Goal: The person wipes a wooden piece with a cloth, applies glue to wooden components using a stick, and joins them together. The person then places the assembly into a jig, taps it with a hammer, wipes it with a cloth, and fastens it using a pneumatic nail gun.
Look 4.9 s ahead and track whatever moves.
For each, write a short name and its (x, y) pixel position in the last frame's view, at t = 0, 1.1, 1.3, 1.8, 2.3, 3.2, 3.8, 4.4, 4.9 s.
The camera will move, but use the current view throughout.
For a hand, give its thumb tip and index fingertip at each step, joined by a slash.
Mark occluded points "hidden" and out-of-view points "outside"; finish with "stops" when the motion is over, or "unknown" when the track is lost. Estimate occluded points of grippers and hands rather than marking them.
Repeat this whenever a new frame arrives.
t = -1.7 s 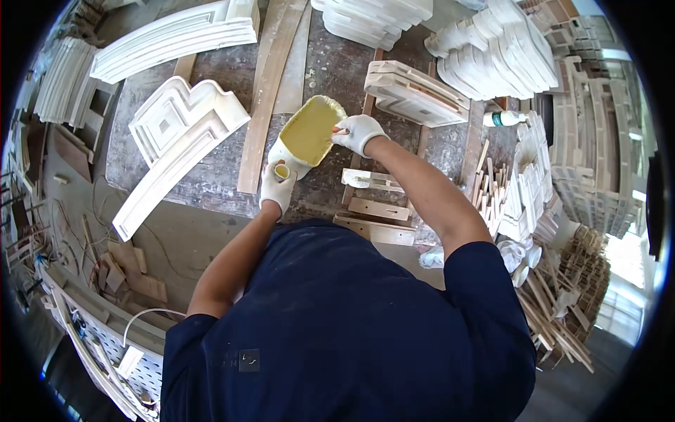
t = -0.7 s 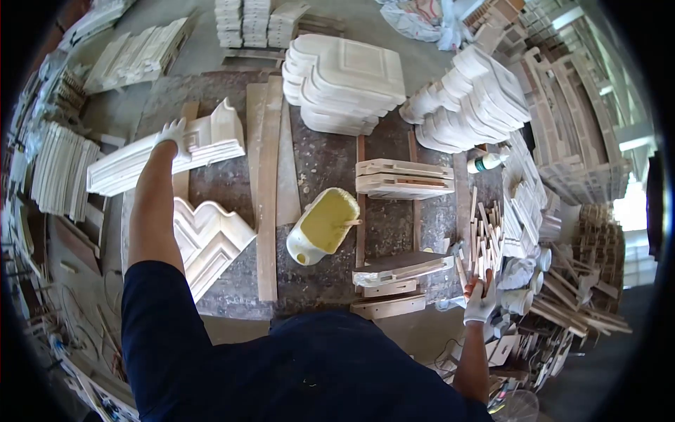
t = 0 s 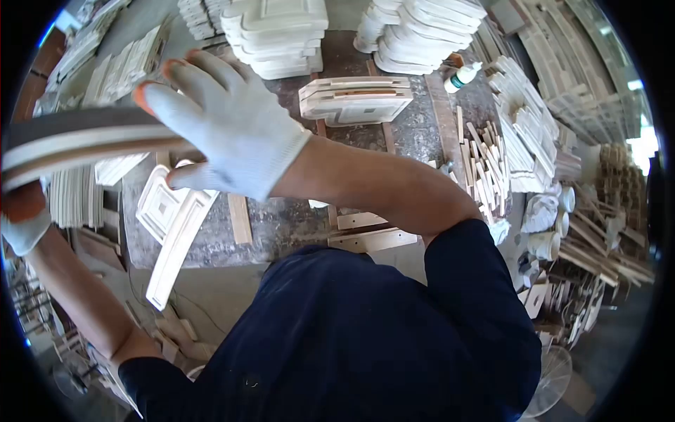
long curved wooden rail: (111, 137) (387, 178) (391, 178) (399, 177) (413, 172) (409, 168) (426, 158) (431, 125) (478, 150)
carved wooden corner panel: (361, 192) (361, 192) (361, 192) hidden hidden (375, 191) (377, 188) (376, 176) (471, 216)
right hand: (181, 164)/(160, 95) (449, 178)/(432, 159) (449, 177)/(434, 160) (455, 173)/(440, 155) (452, 168)/(437, 153) (409, 187)/(409, 166) (404, 184)/(404, 167) (410, 181)/(416, 157) (496, 243)/(487, 228)

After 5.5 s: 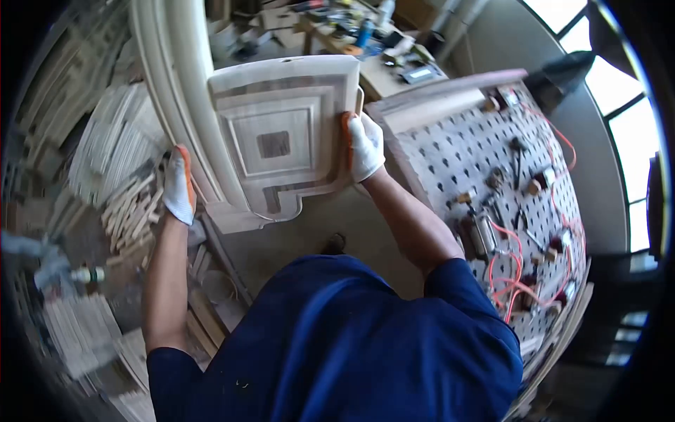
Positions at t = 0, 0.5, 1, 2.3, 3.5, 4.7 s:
long curved wooden rail: (188, 95) (454, 33) (523, 124) (464, 162) (457, 165) (457, 165)
carved wooden corner panel: (280, 142) (458, 98) (476, 121) (428, 149) stops
left hand: (179, 149)/(197, 144) (436, 47)/(451, 67) (494, 63)/(493, 81) (455, 131)/(454, 129) (423, 133)/(420, 125) (521, 139)/(527, 145)
right hand: (347, 116)/(341, 125) (525, 97)/(500, 85) (507, 144)/(495, 149) (449, 168)/(447, 184) (484, 315)/(482, 319) (494, 203)/(497, 203)

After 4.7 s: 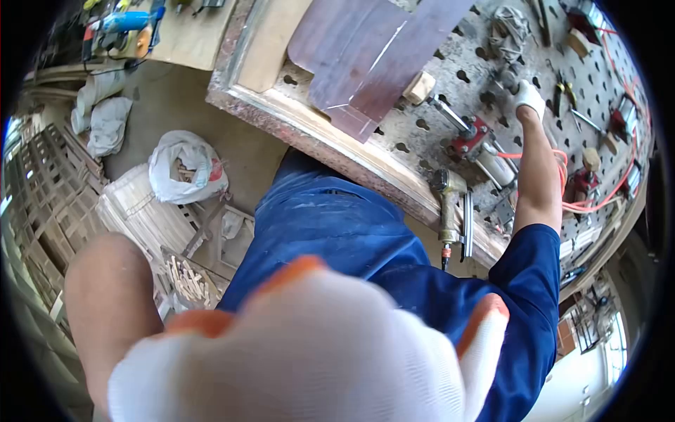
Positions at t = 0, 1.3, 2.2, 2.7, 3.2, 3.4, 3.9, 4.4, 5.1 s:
wooden-handled steel hammer: (516, 90) (412, 155) (414, 161) (483, 137) (526, 121) (538, 117) stops
crumpled grey cloth: (509, 32) (509, 32) (509, 32) (509, 32) (508, 22) (473, 16) (393, 49) (391, 66) (341, 97)
left hand: (369, 398)/(416, 387) (225, 131)/(238, 115) (220, 114)/(230, 98) (258, 104)/(261, 91) (248, 156)/(246, 144) (245, 145)/(245, 132) (206, 76)/(194, 72) (212, 71)/(213, 75) (213, 70)/(213, 75)
right hand: (511, 91)/(517, 85) (404, 142)/(403, 147) (404, 152)/(404, 155) (481, 129)/(487, 119) (502, 32)/(510, 14) (472, 5)/outside (384, 47)/(396, 39) (392, 40)/(405, 38) (344, 104)/(348, 95)

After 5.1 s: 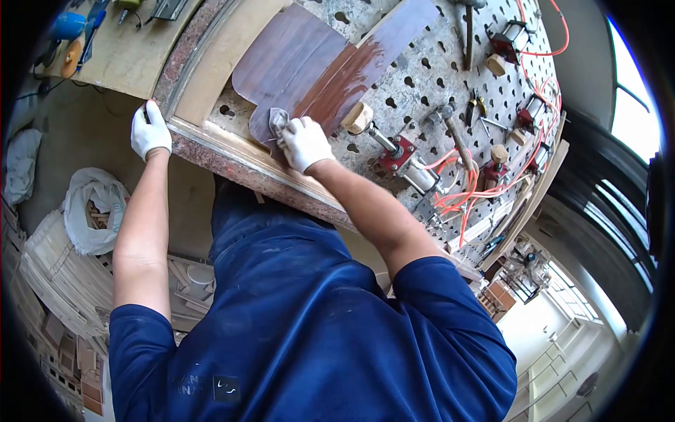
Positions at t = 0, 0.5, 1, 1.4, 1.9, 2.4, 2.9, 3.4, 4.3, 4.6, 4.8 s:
crumpled grey cloth: (283, 129) (274, 133) (261, 127) (270, 133) (274, 138) (278, 138) (277, 130) (423, 74) stops
olive pneumatic nail gun with hose: (386, 215) (386, 215) (386, 215) (386, 215) (386, 215) (386, 215) (386, 215) (386, 215) (360, 96) (357, 95) (350, 104)
right hand: (289, 137)/(292, 127) (266, 152)/(265, 150) (261, 144)/(260, 141) (266, 149)/(263, 147) (276, 145)/(279, 146) (285, 131)/(288, 131) (283, 135)/(282, 132) (388, 185)/(405, 170) (356, 90)/(358, 89) (352, 89)/(354, 89) (344, 100)/(345, 100)

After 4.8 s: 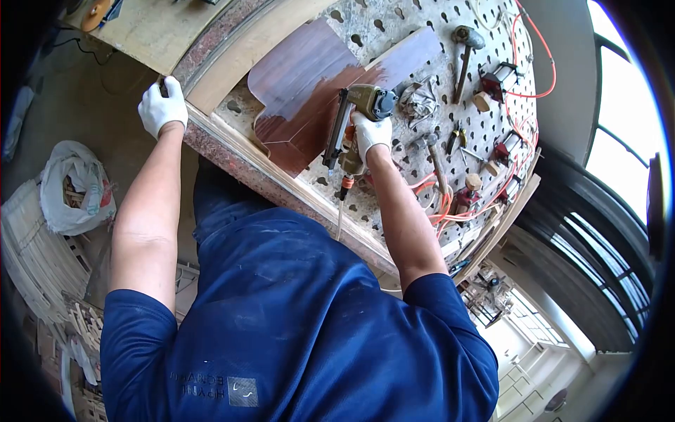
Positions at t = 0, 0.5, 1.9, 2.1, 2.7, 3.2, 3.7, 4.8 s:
olive pneumatic nail gun with hose: (358, 120) (336, 142) (354, 130) (360, 125) (356, 129) (337, 150) (315, 167) (371, 221)
right hand: (353, 116)/(353, 117) (333, 139)/(332, 139) (353, 127)/(354, 127) (359, 121)/(361, 120) (354, 125)/(354, 126) (331, 149)/(330, 148) (309, 170)/(314, 150) (354, 224)/(372, 205)

